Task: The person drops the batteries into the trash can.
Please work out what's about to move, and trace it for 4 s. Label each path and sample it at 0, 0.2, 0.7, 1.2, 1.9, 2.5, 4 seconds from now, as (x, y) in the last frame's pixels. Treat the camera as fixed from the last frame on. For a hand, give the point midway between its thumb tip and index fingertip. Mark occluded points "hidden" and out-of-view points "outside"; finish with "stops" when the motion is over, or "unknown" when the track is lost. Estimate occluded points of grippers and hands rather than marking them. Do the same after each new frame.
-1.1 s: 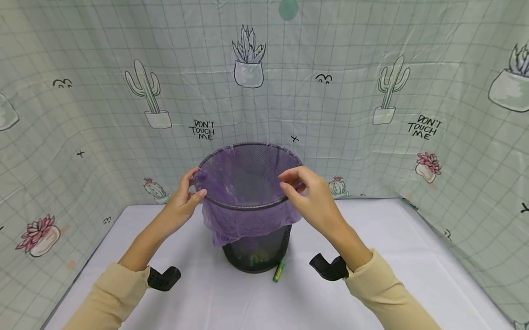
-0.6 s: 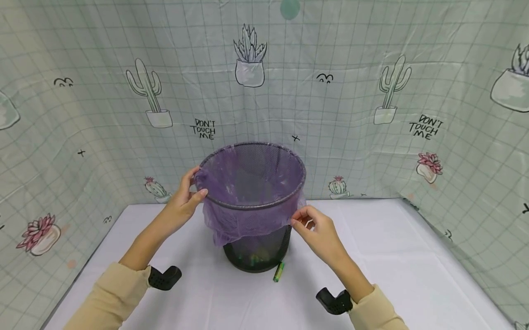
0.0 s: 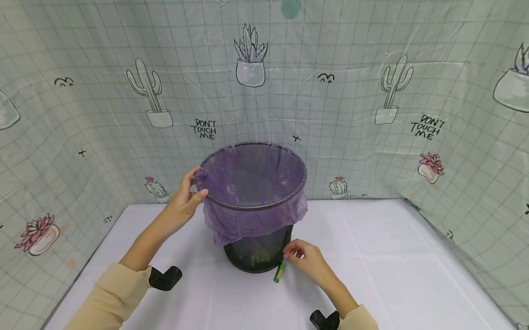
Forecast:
green and gold battery: (280, 271) (280, 271) (285, 275) (284, 272) (283, 259) (283, 211) hidden
right hand: (287, 253) (284, 265) (290, 275) (291, 275) (290, 260) (292, 220) (275, 190)

